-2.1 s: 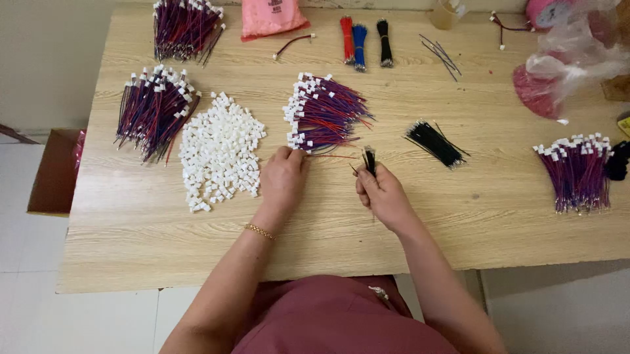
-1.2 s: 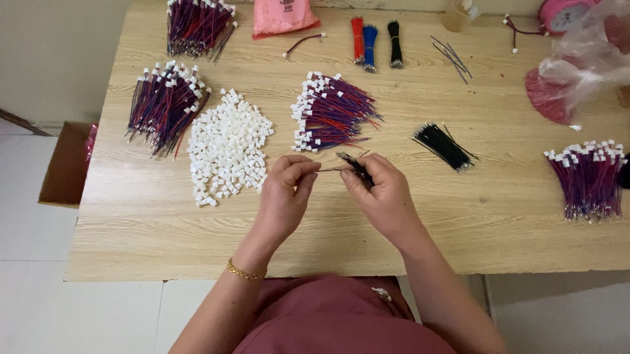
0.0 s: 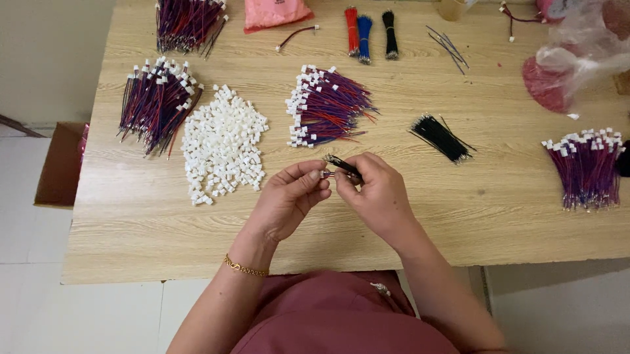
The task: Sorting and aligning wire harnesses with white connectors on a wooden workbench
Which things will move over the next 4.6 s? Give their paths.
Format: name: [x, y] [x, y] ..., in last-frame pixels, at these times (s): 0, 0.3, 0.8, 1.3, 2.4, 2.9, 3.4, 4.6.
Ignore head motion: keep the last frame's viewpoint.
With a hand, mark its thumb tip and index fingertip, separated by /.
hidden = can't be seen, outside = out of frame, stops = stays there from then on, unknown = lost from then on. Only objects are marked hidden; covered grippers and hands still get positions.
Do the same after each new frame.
bunch of black wires: [345, 167] [345, 167] [341, 169] [342, 169] [334, 174] [388, 133] [358, 146] [361, 152]
wire harness with white connector: [331, 174] [330, 175] [330, 175] [329, 177] [328, 180] [335, 187] stops
wire harness with white connector: hidden hidden hidden hidden hidden hidden [325, 134] [338, 155]
left hand: [316, 174]/[323, 166] [315, 174]/[323, 167] [317, 175]/[322, 169] [316, 174]/[321, 168] [321, 180]/[323, 175] [311, 164]/[313, 155] [316, 137]/[317, 133] [327, 154]/[332, 148]
right hand: [338, 173]/[343, 170] [335, 175]/[340, 172] [336, 176]/[340, 173] [332, 177]/[337, 172] [330, 177]/[335, 174] [384, 138]/[381, 141] [352, 149]/[350, 152] [345, 159]/[349, 155]

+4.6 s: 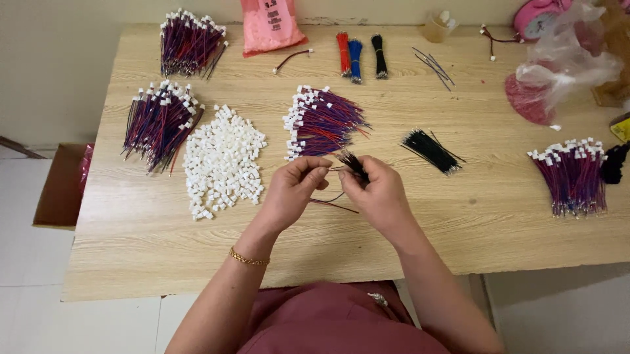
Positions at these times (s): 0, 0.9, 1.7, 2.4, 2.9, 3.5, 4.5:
bunch of black wires: [355, 167] [351, 168] [348, 169] [341, 178] [397, 147] [360, 161] [356, 169]
wire harness with white connector: [334, 170] [335, 175] [334, 179] [331, 186] stops
wire harness with white connector: hidden hidden hidden hidden hidden [314, 139] [335, 176]
left hand: [324, 169]/[328, 164] [322, 172]/[332, 167] [323, 176]/[330, 170] [323, 182]/[329, 177] [306, 162]/[306, 156] [307, 143]/[306, 136] [328, 174]/[333, 165]
right hand: [341, 174]/[344, 170] [340, 176]/[344, 173] [337, 178]/[340, 174] [330, 182]/[334, 181] [392, 149]/[383, 151] [353, 165]/[352, 172] [343, 174]/[344, 173]

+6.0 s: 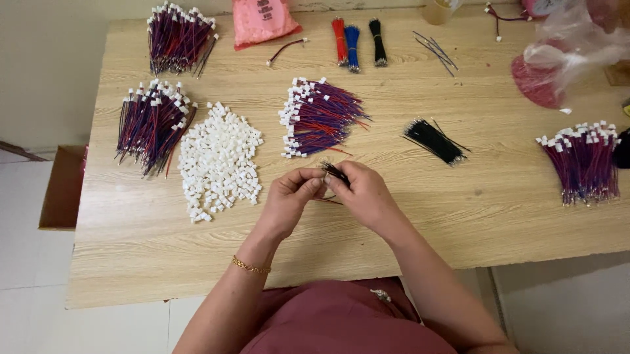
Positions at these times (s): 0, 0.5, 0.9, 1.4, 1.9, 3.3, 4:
bunch of black wires: [337, 173] [372, 145] [356, 160] [360, 164] [360, 167] [352, 171] [355, 171]
wire harness with white connector: hidden [315, 151] [320, 153] [326, 161] [336, 167] [332, 173] [333, 175]
left hand: [319, 179]/[323, 172] [306, 161]/[305, 155] [307, 162]/[306, 155] [305, 157]/[313, 148] [318, 169]/[323, 160] [317, 173]/[322, 165] [319, 177]/[324, 169]
right hand: [328, 180]/[331, 176] [367, 148]/[360, 157] [345, 163]/[345, 167] [341, 165]/[341, 161] [345, 171]/[349, 167] [337, 173]/[342, 169] [340, 176]/[345, 172]

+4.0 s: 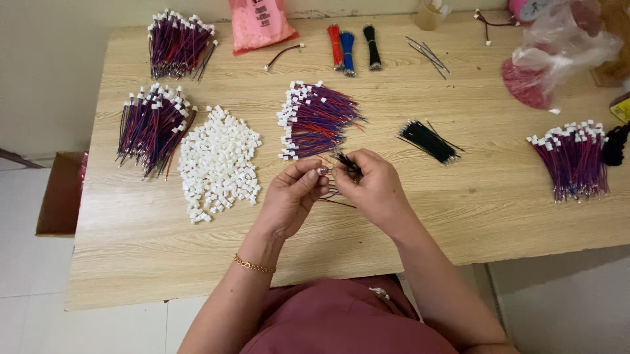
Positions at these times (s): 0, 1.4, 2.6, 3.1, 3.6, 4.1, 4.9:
bunch of black wires: [349, 166] [344, 167] hidden [325, 178] [334, 163] [336, 135] [326, 140]
wire harness with white connector: [329, 171] [324, 182] [293, 139] [293, 139] [293, 139] [293, 139] hidden
wire harness with white connector: hidden hidden hidden hidden [295, 121] [302, 123] [309, 138]
left hand: [315, 174]/[320, 166] [309, 182]/[309, 173] [324, 181]/[330, 167] [277, 144]/[279, 136] [288, 125]/[286, 119] [284, 124]/[284, 117] [306, 143]/[306, 136]
right hand: [336, 172]/[340, 168] [339, 173]/[333, 178] [315, 192]/[315, 201] [321, 181]/[318, 181] [330, 163]/[324, 167] [324, 135]/[323, 136] [314, 138]/[310, 135]

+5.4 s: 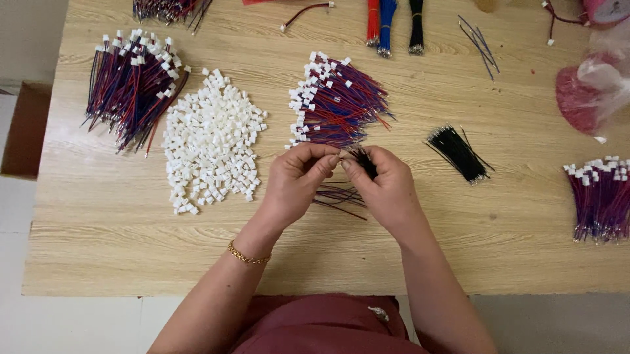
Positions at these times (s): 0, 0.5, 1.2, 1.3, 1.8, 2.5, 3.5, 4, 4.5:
bunch of black wires: [365, 163] [364, 161] [360, 162] [362, 160] [353, 155] [357, 165] [438, 152] [385, 161] [370, 165]
wire harness with white connector: [342, 156] [336, 150] [336, 156] [336, 154] [330, 155] [334, 165] [341, 179] stops
wire harness with white connector: hidden hidden hidden hidden hidden hidden hidden [334, 128] [353, 157]
left hand: [335, 156]/[336, 150] [320, 150]/[329, 141] [327, 157]/[331, 149] [328, 155]/[331, 147] [315, 155]/[320, 147] [319, 164]/[324, 157] [304, 161]/[309, 154] [311, 131]/[313, 121] [333, 157]/[338, 147]
right hand: [346, 161]/[347, 157] [345, 157]/[347, 154] [345, 159]/[346, 156] [345, 157]/[347, 153] [339, 154]/[340, 150] [345, 164]/[346, 157] [429, 151]/[414, 150] [373, 159]/[371, 159] [355, 159]/[357, 154]

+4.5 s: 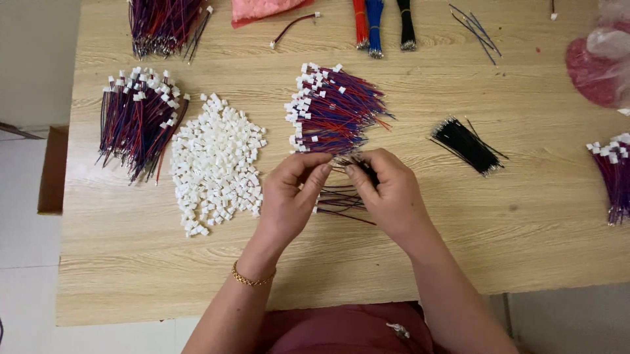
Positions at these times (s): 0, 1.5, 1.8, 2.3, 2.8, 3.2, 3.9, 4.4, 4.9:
bunch of black wires: [365, 170] [362, 170] [361, 172] [363, 174] [379, 159] [400, 147] [383, 167] [376, 171] [371, 173]
wire harness with white connector: [339, 166] [341, 174] [342, 176] [345, 178] [351, 178] [352, 179] [352, 179] hidden hidden
wire harness with white connector: hidden hidden hidden hidden hidden [337, 141] [343, 155] [348, 169] [347, 175]
left hand: [327, 167]/[330, 156] [326, 173]/[335, 166] [326, 173]/[335, 166] [333, 174]/[340, 168] [331, 177]/[337, 173] [323, 147]/[319, 133] [320, 154]/[321, 147] [332, 169]/[338, 163] [333, 171]/[341, 167]
right hand: [349, 166]/[351, 161] [345, 169]/[351, 165] [344, 173]/[349, 168] [349, 176]/[350, 173] [370, 162]/[365, 168] [395, 148]/[384, 152] [364, 165]/[365, 165] [360, 173]/[367, 168] [356, 175]/[363, 173]

